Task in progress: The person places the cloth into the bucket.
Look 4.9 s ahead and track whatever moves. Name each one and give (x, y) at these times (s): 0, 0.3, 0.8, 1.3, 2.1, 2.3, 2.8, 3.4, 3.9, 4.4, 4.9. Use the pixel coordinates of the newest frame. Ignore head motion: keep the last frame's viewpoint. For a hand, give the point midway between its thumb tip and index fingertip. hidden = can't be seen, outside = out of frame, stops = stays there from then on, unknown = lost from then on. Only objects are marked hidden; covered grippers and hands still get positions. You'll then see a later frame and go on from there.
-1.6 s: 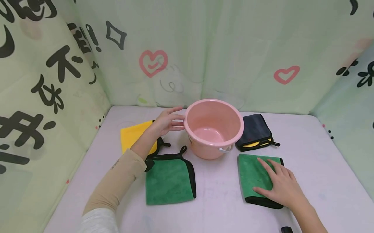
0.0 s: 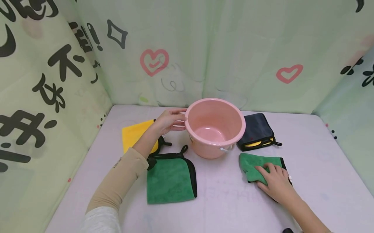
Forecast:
green cloth with black trim: (264, 172) (264, 169) (275, 152) (262, 124) (214, 112) (213, 113) (210, 118) (209, 123) (208, 128) stops
right hand: (259, 173) (261, 172) (276, 156) (262, 129) (214, 120) (210, 123) (204, 127) (204, 131) (206, 135) (206, 134) (215, 119)

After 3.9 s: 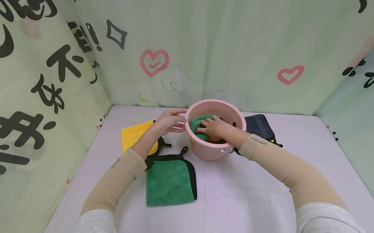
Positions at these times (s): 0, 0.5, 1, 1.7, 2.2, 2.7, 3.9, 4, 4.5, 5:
dark gray and yellow cloth: (259, 129) (259, 129) (259, 129) (259, 129) (259, 129) (253, 131) (254, 120) (253, 115) (244, 100) (223, 110)
right hand: (206, 136) (207, 135) (215, 120) (260, 117) (254, 137) (254, 137) (266, 119) (268, 115) (264, 101) (243, 110)

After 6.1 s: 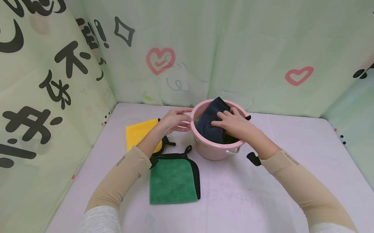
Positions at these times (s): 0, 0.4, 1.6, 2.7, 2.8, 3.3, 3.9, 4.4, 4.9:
right hand: (222, 127) (221, 131) (227, 128) (200, 152) (196, 156) (187, 178) (190, 185) (189, 181) (193, 176)

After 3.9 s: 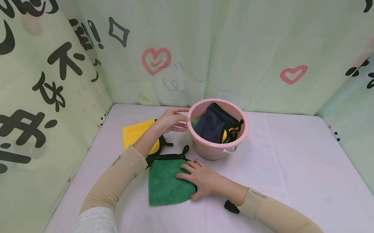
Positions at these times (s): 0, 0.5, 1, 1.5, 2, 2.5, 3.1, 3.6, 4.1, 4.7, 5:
green cloth with black trim: (172, 181) (171, 180) (176, 180) (181, 178) (187, 150) (208, 116) (213, 116) (210, 121) (210, 123) stops
right hand: (188, 185) (187, 181) (191, 177) (195, 171) (206, 142) (226, 114) (229, 116) (223, 125) (220, 130) (220, 132) (220, 134)

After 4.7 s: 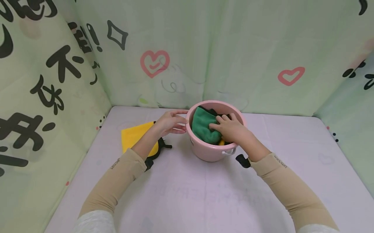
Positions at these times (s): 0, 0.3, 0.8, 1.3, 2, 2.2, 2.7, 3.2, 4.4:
left hand: (193, 116) (193, 116) (193, 116) (193, 116) (193, 116) (193, 116) (183, 120) (159, 136) (151, 148)
right hand: (218, 134) (219, 136) (234, 104) (255, 108) (247, 120) stops

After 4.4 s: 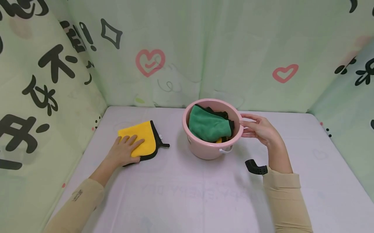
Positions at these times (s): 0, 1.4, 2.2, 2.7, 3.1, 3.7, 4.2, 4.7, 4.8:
yellow cloth with black trim: (139, 142) (139, 139) (139, 140) (140, 141) (139, 139) (144, 121) (176, 97) (208, 112) (212, 114)
left hand: (148, 147) (148, 146) (149, 149) (148, 151) (148, 147) (150, 122) (178, 102) (213, 117) (217, 120)

